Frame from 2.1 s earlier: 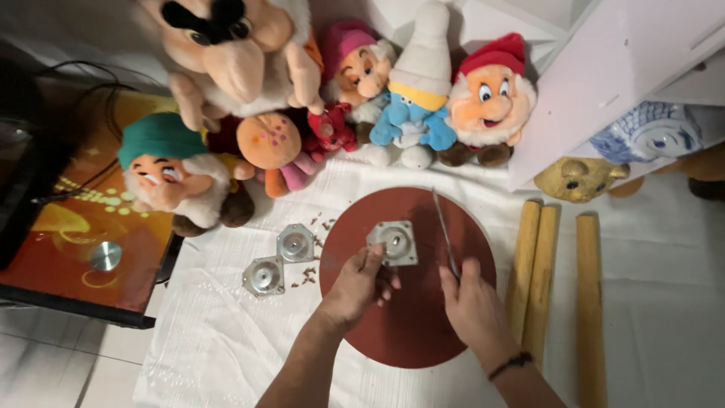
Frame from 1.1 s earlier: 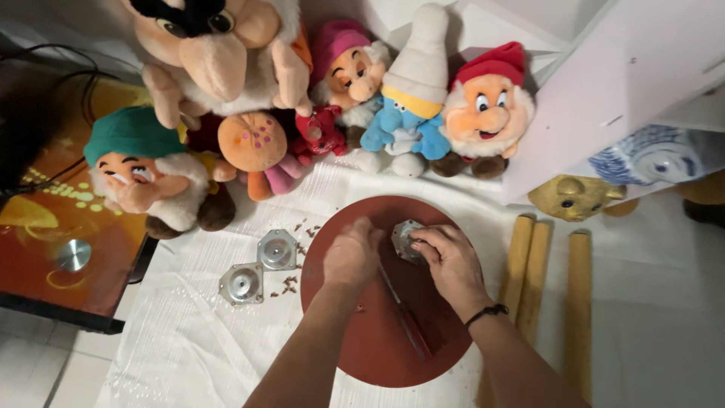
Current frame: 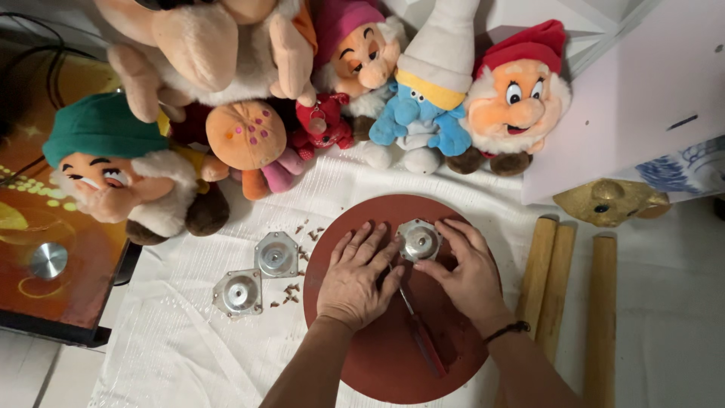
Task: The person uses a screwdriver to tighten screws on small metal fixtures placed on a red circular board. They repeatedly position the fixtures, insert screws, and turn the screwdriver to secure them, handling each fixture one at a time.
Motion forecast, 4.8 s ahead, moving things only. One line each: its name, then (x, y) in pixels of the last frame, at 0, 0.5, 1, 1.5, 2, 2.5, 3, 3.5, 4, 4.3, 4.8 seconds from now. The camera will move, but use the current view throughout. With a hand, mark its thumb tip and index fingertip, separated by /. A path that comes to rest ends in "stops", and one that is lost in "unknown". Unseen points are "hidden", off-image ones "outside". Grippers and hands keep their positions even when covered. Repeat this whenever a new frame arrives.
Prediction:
left hand: (399, 269)/(397, 236) (402, 272)/(396, 231) (400, 274)/(393, 225) (398, 275)/(393, 232) (398, 274)/(397, 233) (398, 273)/(398, 234) (399, 273)/(398, 233) (399, 272)/(399, 233) (398, 273)/(399, 235) (400, 272)/(400, 234) (313, 236)/(311, 213)
right hand: (418, 265)/(438, 223) (417, 262)/(440, 223) (416, 247)/(428, 241) (407, 240)/(421, 247) (415, 259)/(432, 231) (418, 259)/(429, 237) (423, 260)/(452, 229) (424, 261)/(441, 235) (424, 260)/(439, 234) (426, 260)/(441, 233) (405, 334)/(427, 294)

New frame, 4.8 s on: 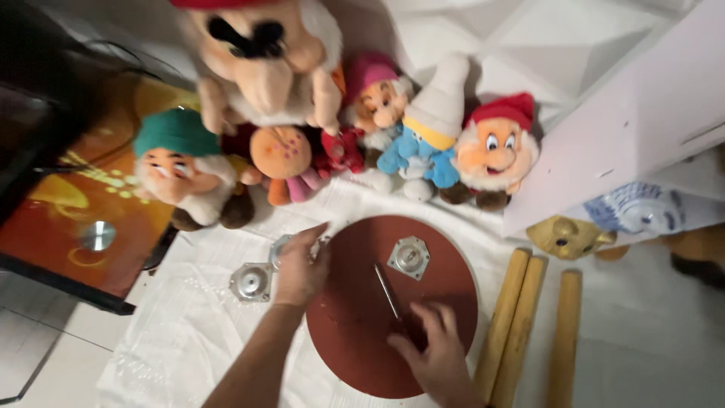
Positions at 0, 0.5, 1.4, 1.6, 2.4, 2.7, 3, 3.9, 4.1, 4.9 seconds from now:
red-handled screwdriver: (394, 309) (400, 307) (453, 319) (465, 317) (493, 276) (494, 271) (499, 270) (486, 264) (484, 264) (473, 255)
left hand: (324, 246)/(325, 227) (259, 297)/(262, 288) (288, 284)/(287, 277) (293, 274)/(286, 269) (415, 240)/(415, 232) (425, 241)/(424, 241) (422, 250)/(422, 244) (421, 250)/(421, 245) (415, 240)/(417, 234) (414, 241)/(420, 224)
right hand: (393, 339)/(415, 306) (414, 329)/(427, 315) (461, 352)/(467, 342) (472, 342)/(477, 334) (497, 301)/(496, 296) (497, 298)/(495, 293) (500, 298)/(495, 294) (492, 289)/(488, 284) (492, 289)/(489, 285) (488, 282)/(486, 271)

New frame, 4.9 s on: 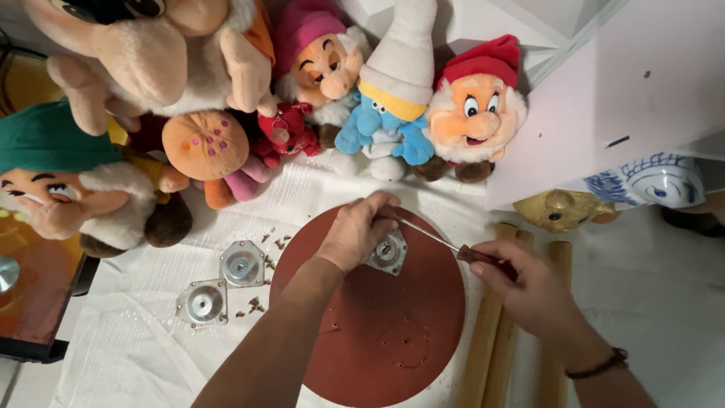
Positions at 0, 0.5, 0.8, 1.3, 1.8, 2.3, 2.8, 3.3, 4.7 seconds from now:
red-handled screwdriver: (460, 250) (477, 253) (487, 259) (482, 259) (490, 260) (469, 244) (457, 228) (457, 229) (443, 226)
small screw: hidden hidden hidden hidden (402, 241) (384, 229) stops
left hand: (391, 224)/(396, 203) (389, 232)/(392, 192) (384, 240)/(395, 196) (369, 253)/(413, 202) (382, 246)/(420, 194) (379, 281)/(373, 237) (382, 269)/(380, 242) (392, 276)/(386, 243) (386, 258)/(387, 241)
right hand: (477, 267)/(474, 252) (495, 270)/(493, 254) (511, 279)/(504, 252) (501, 281)/(490, 250) (526, 252)/(508, 256) (494, 239)/(492, 240) (472, 222)/(482, 223) (471, 222)/(479, 224) (450, 225)/(463, 221)

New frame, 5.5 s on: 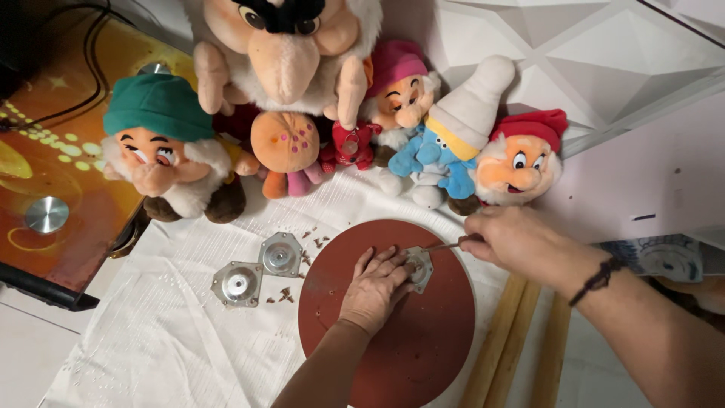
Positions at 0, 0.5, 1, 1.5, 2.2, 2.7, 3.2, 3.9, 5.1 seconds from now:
red-handled screwdriver: (452, 245) (447, 241) (449, 238) (450, 240) (460, 246) (460, 238) (465, 237) (468, 233) (467, 222)
left hand: (411, 287)/(410, 268) (410, 287)/(408, 268) (411, 287)/(409, 267) (409, 287)/(407, 272) (409, 286)/(410, 270) (408, 287)/(410, 270) (409, 285)/(411, 270) (409, 287)/(410, 271) (471, 237)/(471, 209)
right hand: (466, 250)/(476, 236) (464, 245)/(477, 231) (466, 235)/(478, 217) (462, 234)/(487, 232) (477, 261)/(475, 232) (467, 240)/(482, 217) (471, 243)/(474, 210) (463, 233)/(475, 221) (477, 220)/(495, 209)

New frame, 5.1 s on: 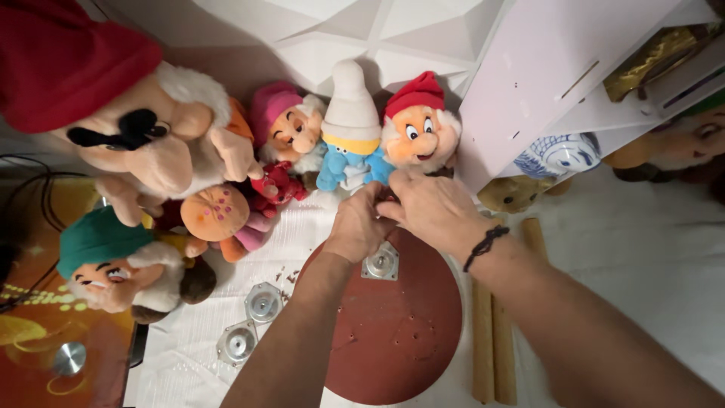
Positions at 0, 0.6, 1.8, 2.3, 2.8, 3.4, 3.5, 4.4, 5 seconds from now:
red-handled screwdriver: (383, 212) (375, 210) (382, 215) (377, 214) (378, 214) (374, 219) (377, 231) (409, 273) (401, 271)
left hand: (397, 221)/(389, 197) (395, 215)/(390, 190) (395, 221)/(385, 192) (395, 221)/(388, 197) (389, 218)/(377, 193) (389, 228)/(378, 196) (376, 233)/(371, 203) (383, 316)/(377, 280) (273, 286)/(269, 274)
right hand: (383, 208)/(396, 191) (378, 204)/(384, 189) (385, 212)/(386, 195) (374, 210)/(384, 192) (378, 207)/(394, 195) (390, 226)/(380, 214) (392, 226)/(385, 215) (425, 274)/(419, 262) (411, 276)/(404, 264)

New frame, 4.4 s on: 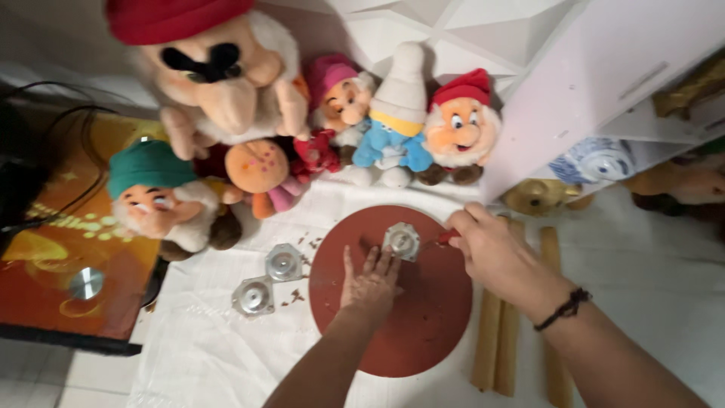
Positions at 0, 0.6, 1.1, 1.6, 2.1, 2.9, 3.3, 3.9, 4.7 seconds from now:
red-handled screwdriver: (443, 239) (436, 236) (445, 240) (472, 254) (472, 252) (455, 248) (449, 254) (440, 259) (430, 252)
left hand: (399, 286)/(398, 254) (297, 243)/(295, 232) (325, 234)/(325, 230) (415, 254)/(416, 250) (405, 259)/(415, 254) (388, 274)/(404, 255) (387, 274)/(404, 255) (402, 274)/(411, 253) (403, 274)/(410, 255)
right hand: (458, 242)/(454, 230) (444, 241)/(439, 230) (459, 244)/(456, 229) (495, 262)/(495, 247) (495, 262)/(495, 247) (477, 257)/(473, 240) (474, 271)/(457, 249) (476, 287)/(448, 264) (466, 265)/(436, 248)

